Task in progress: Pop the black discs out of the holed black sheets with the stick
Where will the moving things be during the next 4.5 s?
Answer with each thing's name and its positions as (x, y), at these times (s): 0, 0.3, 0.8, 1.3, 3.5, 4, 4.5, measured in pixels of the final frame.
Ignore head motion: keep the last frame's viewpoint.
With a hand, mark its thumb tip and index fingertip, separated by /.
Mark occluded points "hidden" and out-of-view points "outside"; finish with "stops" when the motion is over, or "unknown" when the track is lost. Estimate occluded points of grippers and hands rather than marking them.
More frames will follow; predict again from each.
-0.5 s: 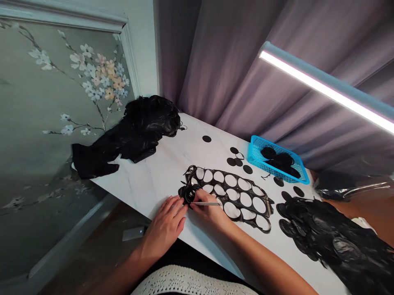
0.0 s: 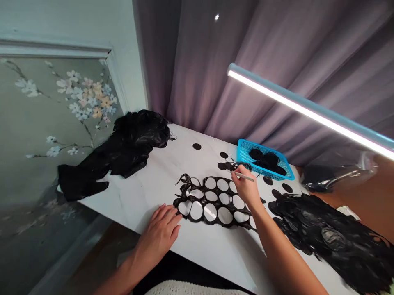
white stick: (244, 176) (251, 182) (291, 193) (304, 198) (388, 231) (363, 223) (361, 222)
stack of black discs: (242, 167) (224, 195) (258, 190) (262, 189) (263, 149) (257, 147) (256, 147)
left hand: (177, 224)/(183, 220) (214, 201)/(224, 175) (261, 190)/(261, 186) (256, 175)/(264, 184) (270, 144)/(269, 142) (261, 151)/(260, 149) (259, 151)/(256, 150)
right hand: (230, 173)/(234, 178) (230, 191)/(236, 192) (274, 191)/(277, 196) (289, 195)/(290, 201) (368, 205)/(360, 212) (339, 197)/(335, 204) (338, 196)/(333, 202)

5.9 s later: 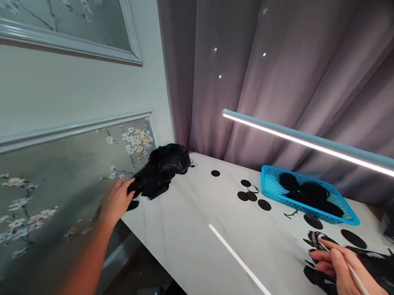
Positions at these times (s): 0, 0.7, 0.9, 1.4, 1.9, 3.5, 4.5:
white stick: (351, 272) (321, 272) (315, 269) (220, 188) (276, 201) outside (376, 294)
black sheet with discs: (143, 179) (203, 174) (210, 179) (210, 182) (232, 186) (230, 215) (224, 211)
left hand: (134, 190)/(136, 183) (216, 206)/(218, 195) (234, 256)/(240, 260) (210, 166)/(211, 162) (207, 168)/(206, 168) (182, 207)/(188, 210) (244, 236)/(254, 238)
right hand: (328, 247)/(317, 243) (303, 239)/(297, 243) (297, 239)/(292, 245) (221, 185)/(224, 184) (248, 186)/(266, 189) (290, 285)/outside (323, 249)/(306, 247)

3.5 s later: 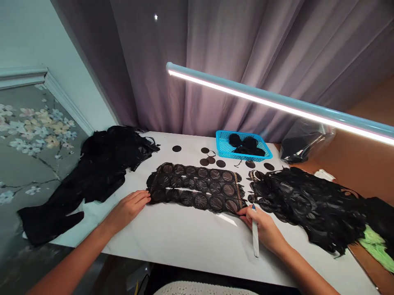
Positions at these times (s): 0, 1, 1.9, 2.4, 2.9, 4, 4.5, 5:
white stick: (255, 232) (283, 199) (246, 185) (250, 170) (248, 169) (239, 165) (269, 165) (256, 169)
black disc: (229, 189) (229, 189) (229, 189) (242, 171) hidden hidden hidden hidden
black disc: (227, 176) (227, 176) (227, 176) (227, 176) (227, 176) (233, 168) (252, 166) hidden
left hand: (144, 201)/(153, 202) (210, 201)/(217, 198) (223, 210)/(228, 197) (223, 210)/(230, 197) (228, 208)/(231, 193) (227, 211)/(234, 195) (227, 215)/(234, 198) (216, 197)/(215, 182)
right hand: (243, 218)/(248, 225) (259, 185)/(249, 188) (234, 190)/(237, 192) (244, 171)/(243, 174) (237, 169)/(238, 172) (237, 168)/(236, 171) (258, 164)/(261, 170) (246, 168)/(247, 172)

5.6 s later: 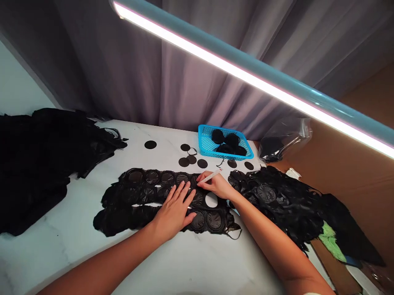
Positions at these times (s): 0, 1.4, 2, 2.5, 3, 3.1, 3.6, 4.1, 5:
white stick: (209, 177) (211, 196) (244, 176) (216, 220) (213, 231) (209, 253) (238, 214) (234, 218) (232, 229)
black disc: (198, 198) (198, 198) (233, 166) hidden hidden hidden hidden hidden hidden
left hand: (193, 212)/(196, 192) (190, 232)/(199, 210) (190, 232)/(199, 209) (186, 253)/(199, 232) (185, 254)/(199, 233) (185, 253)/(199, 233) (192, 246)/(204, 229) (201, 248)/(215, 229) (201, 247)/(216, 230)
right hand: (198, 184)/(201, 185) (199, 203)/(205, 206) (233, 173)/(231, 174) (203, 226)/(208, 232) (199, 232)/(201, 237) (198, 232)/(197, 236) (225, 211)/(223, 212) (218, 224)/(224, 231) (226, 215)/(221, 216)

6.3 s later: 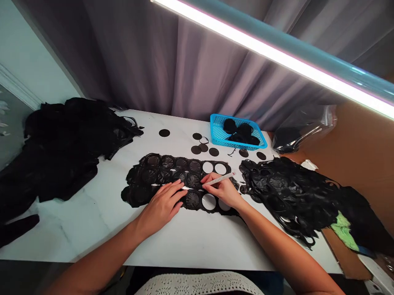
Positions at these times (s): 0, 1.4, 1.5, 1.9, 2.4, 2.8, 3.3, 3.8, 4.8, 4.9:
white stick: (218, 179) (209, 200) (209, 200) (209, 201) (212, 206) (223, 173) (207, 161) (206, 164) (192, 158) (191, 159)
left hand: (180, 201)/(189, 192) (185, 224)/(192, 212) (185, 224)/(192, 212) (185, 223)/(192, 212) (184, 222)/(192, 213) (189, 211)/(195, 200) (194, 193)/(196, 179) (194, 194)/(196, 179) (182, 191)/(180, 177) (181, 192)/(180, 178)
right hand: (204, 186)/(207, 189) (196, 206)/(201, 209) (195, 206)/(201, 209) (195, 207)/(200, 210) (202, 198)/(199, 200) (208, 175)/(210, 179) (196, 168)/(198, 170) (195, 170)/(197, 173) (182, 167)/(184, 169) (182, 167)/(185, 170)

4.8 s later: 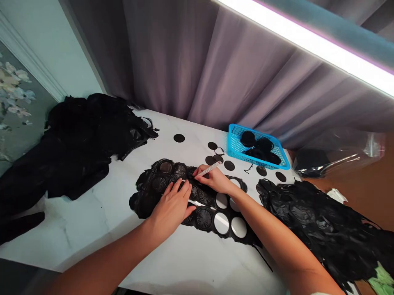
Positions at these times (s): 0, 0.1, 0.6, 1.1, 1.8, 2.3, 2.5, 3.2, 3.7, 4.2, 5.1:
white stick: (208, 170) (208, 170) (204, 187) (202, 153) (190, 167) (187, 189) (201, 147) (175, 163) (175, 163) (172, 172) (170, 182)
black disc: (192, 174) (192, 174) (192, 174) (189, 156) hidden hidden hidden hidden hidden hidden hidden
black disc: hidden hidden hidden (177, 171) (177, 171) (176, 172) (197, 147) hidden hidden hidden hidden
left hand: (194, 204)/(192, 188) (192, 205)/(192, 188) (189, 209)/(193, 190) (187, 212)/(186, 185) (181, 213)/(178, 185) (181, 213)/(177, 186) (180, 215)/(178, 187) (163, 205)/(162, 183) (165, 196)/(162, 179) (162, 193)/(161, 183) (157, 222)/(159, 205)
right hand: (196, 178)/(199, 180) (196, 178)/(199, 181) (194, 184)/(194, 187) (193, 155)/(193, 158) (179, 176)/(183, 177) (181, 177)/(181, 180) (199, 147)/(196, 149) (163, 173)/(167, 172) (164, 173)/(168, 173) (162, 178)/(164, 180) (160, 187)/(160, 190)

